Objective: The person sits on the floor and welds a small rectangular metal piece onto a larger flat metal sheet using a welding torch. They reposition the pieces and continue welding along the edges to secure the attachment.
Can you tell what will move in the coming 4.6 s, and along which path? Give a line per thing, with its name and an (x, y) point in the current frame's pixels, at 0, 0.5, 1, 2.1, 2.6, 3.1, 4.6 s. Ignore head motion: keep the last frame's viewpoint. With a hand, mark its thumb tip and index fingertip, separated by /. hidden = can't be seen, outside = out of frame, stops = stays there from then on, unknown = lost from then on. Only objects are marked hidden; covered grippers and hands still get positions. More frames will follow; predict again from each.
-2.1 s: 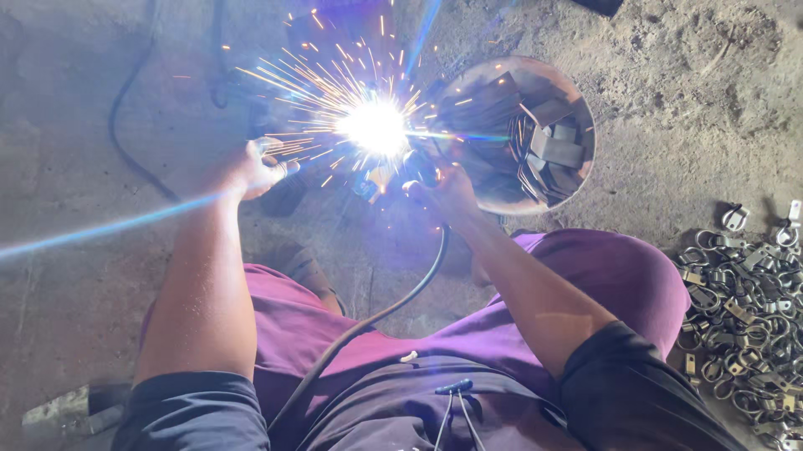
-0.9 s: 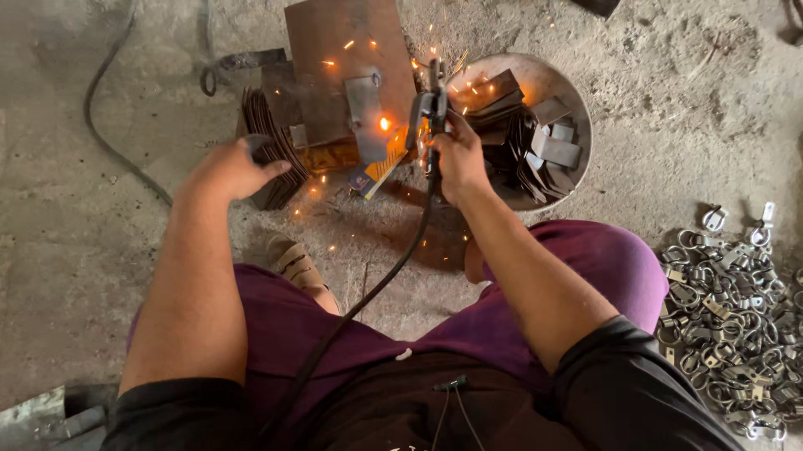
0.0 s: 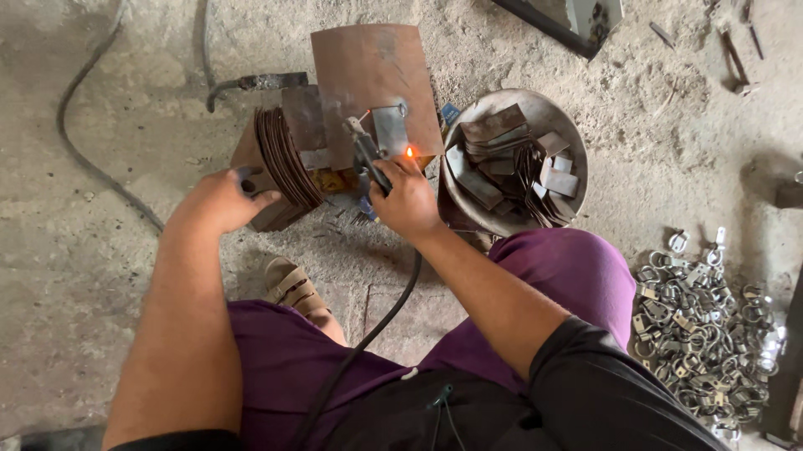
small dark pliers: (247, 182) (253, 181) (259, 181) (264, 178) (263, 180) (264, 178) (262, 169)
left hand: (276, 197)/(251, 170) (283, 189)/(260, 158) (286, 193)/(268, 169) (288, 191)/(267, 165) (288, 192)/(266, 166) (287, 192)/(265, 167) (291, 189)/(269, 160)
right hand: (374, 183)/(376, 161) (372, 183)/(373, 163) (377, 180)/(380, 161) (382, 177)/(385, 156) (383, 177)/(387, 157) (384, 178)/(389, 158) (389, 191)/(391, 166)

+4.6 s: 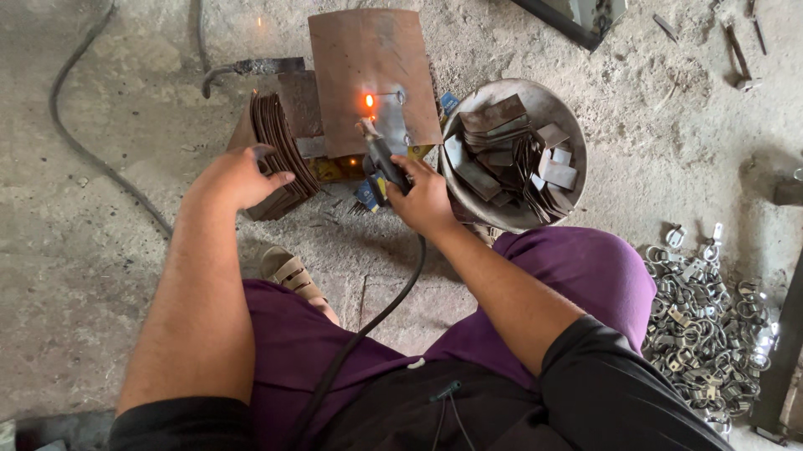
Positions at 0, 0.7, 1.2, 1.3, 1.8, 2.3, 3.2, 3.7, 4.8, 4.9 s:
black electrode holder with cable: (384, 158) (393, 148) (382, 164) (381, 166) (384, 168) (383, 171) (385, 171) (389, 172) (418, 149) (414, 155)
right hand: (392, 182)/(395, 157) (394, 175)/(396, 153) (386, 186)/(387, 158) (384, 185)/(388, 164) (384, 182)/(388, 156) (382, 186)/(390, 160) (387, 185)/(391, 159) (388, 187)/(392, 156) (409, 163)/(420, 155) (400, 172)/(413, 156)

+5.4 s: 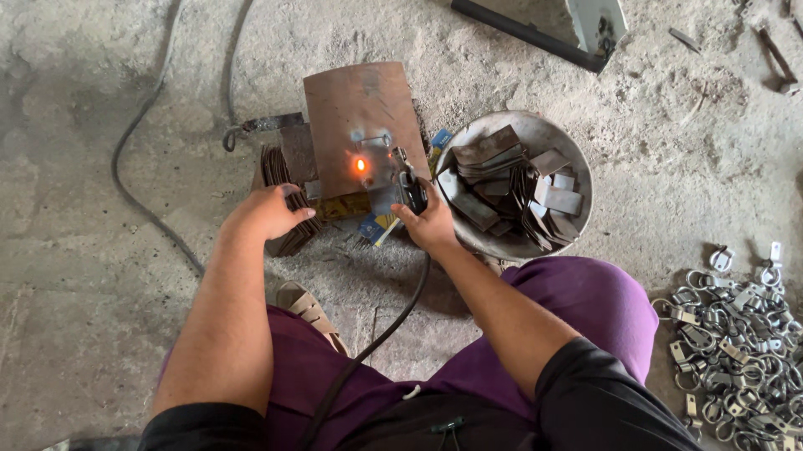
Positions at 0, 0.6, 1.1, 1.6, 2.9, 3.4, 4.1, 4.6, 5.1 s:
black electrode holder with cable: (410, 185) (409, 193) (407, 195) (407, 190) (432, 158) (409, 198) (422, 194) (411, 213) (444, 207)
long thin welding rod: hidden hidden hidden hidden hidden hidden hidden (299, 261) (208, 280)
small dark pliers: (295, 199) hidden hidden (288, 200) hidden hidden hidden (211, 307) (176, 258)
left hand: (313, 213)/(294, 188) (309, 214)/(290, 188) (308, 215)/(286, 188) (307, 211)/(288, 187) (305, 246)/(286, 240) (340, 249)/(339, 244) (333, 246)/(334, 249) (250, 295)/(245, 291) (204, 262)/(184, 261)
right hand: (393, 207)/(418, 181) (390, 210)/(414, 168) (387, 209)/(415, 174) (391, 212)/(410, 176) (430, 164)/(424, 160) (402, 231)/(407, 207) (407, 228)/(421, 205) (406, 249)/(410, 228) (448, 236)/(464, 197)

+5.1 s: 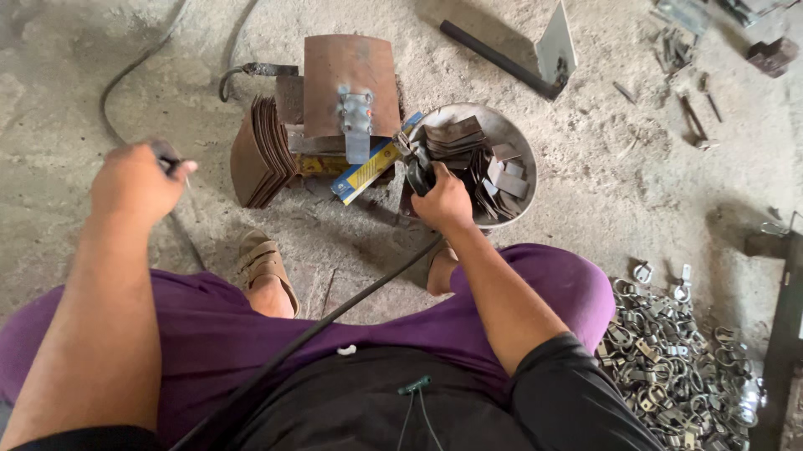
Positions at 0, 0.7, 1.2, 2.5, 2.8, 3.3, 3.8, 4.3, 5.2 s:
black electrode holder with cable: (417, 167) (448, 181) (417, 194) (442, 168) (439, 170) (439, 171) (439, 171) (440, 170) (447, 166)
long thin welding rod: (188, 188) (127, 128) (314, 209) (333, 199) (329, 201) (331, 196) stops
small dark pliers: (164, 157) (106, 181) hidden (339, 199) (344, 197) (344, 190) hidden hidden hidden
left hand: (190, 166)/(169, 164) (126, 165)/(143, 167) (350, 207)/(349, 209) (349, 195)/(347, 186) (353, 193)/(353, 184) (349, 191)/(352, 185) (349, 192)/(352, 180) (343, 192)/(352, 172) (350, 190)/(352, 178)
right hand: (417, 192)/(435, 162) (430, 197)/(436, 179) (417, 209)/(435, 189) (433, 188)/(438, 193) (429, 188)/(432, 191) (429, 189)/(433, 191) (430, 189)/(433, 190) (433, 187)/(434, 192) (437, 184)/(436, 188)

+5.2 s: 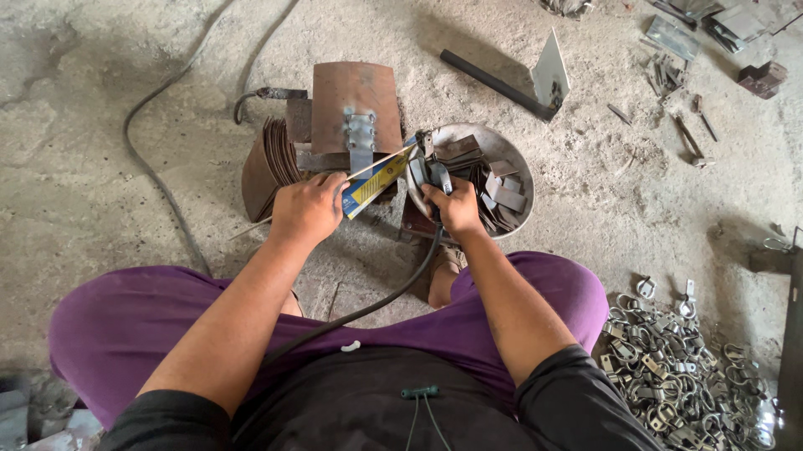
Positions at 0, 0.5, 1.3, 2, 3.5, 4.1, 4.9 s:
black electrode holder with cable: (434, 169) (436, 169) (434, 163) (461, 153) (409, 168) (418, 160) (419, 150)
long thin welding rod: (324, 192) (321, 190) (318, 186) (278, 170) (276, 186) (301, 165) (299, 169)
small dark pliers: hidden (341, 199) (341, 191) (292, 179) hidden (298, 169) (320, 175)
left hand: (341, 190)/(343, 178) (341, 190)/(341, 177) (343, 182)/(339, 177) (306, 161)/(303, 151) (309, 168)/(308, 172) (315, 163)/(309, 165) (322, 162)/(321, 150)
right hand: (424, 186)/(425, 191) (428, 185)/(429, 193) (427, 185)/(429, 191) (460, 179)/(439, 156) (418, 190)/(430, 173) (407, 174)/(411, 180) (410, 164)/(413, 178)

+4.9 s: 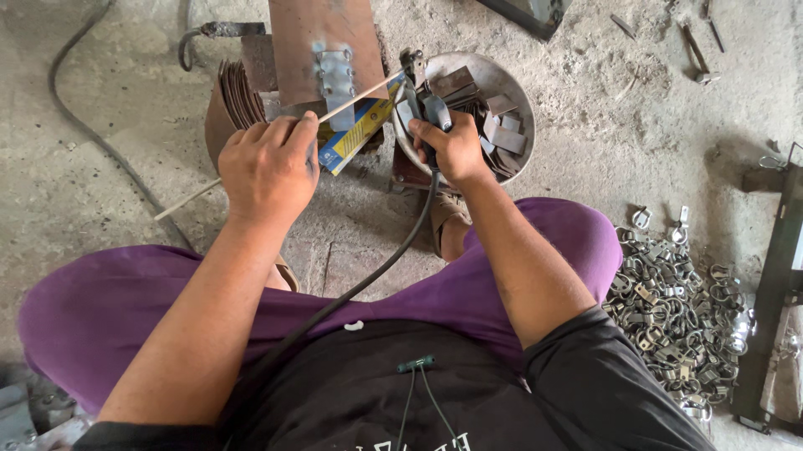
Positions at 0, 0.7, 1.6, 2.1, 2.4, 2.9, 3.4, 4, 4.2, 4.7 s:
black electrode holder with cable: (425, 103) (437, 103) (496, 126) (705, 91) (609, 77) (495, 81) (482, 77) (478, 81) (479, 87) (452, 103)
rusty curved metal sheet with welded bracket: (327, 49) (327, 49) (327, 49) (327, 49) (340, 46) (318, 53) (322, 48) (334, 66) (340, 67) (345, 50)
long thin welding rod: (282, 144) (299, 123) (423, 61) (426, 44) (428, 34) (430, 20) (408, 25) (402, 28) (406, 36) (387, 50)
small dark pliers: (310, 150) (305, 141) (314, 74) (320, 188) (342, 190) (334, 194) (284, 154) (267, 132) (269, 133) (167, 73)
left hand: (310, 132)/(308, 118) (311, 127)/(306, 117) (334, 64)/(319, 38) (325, 164)/(327, 180) (326, 162)/(347, 171) (313, 171)/(336, 176) (274, 135)/(292, 153) (261, 116)/(264, 126) (256, 113)/(253, 123) (202, 79)/(177, 79)
right hand: (414, 122)/(418, 138) (429, 126)/(426, 117) (480, 158)/(477, 140) (674, 78)/(691, 91) (574, 105)/(595, 95) (464, 121)/(495, 78) (463, 106)/(492, 60) (457, 110)/(489, 66) (455, 119)/(484, 78) (423, 141)/(453, 97)

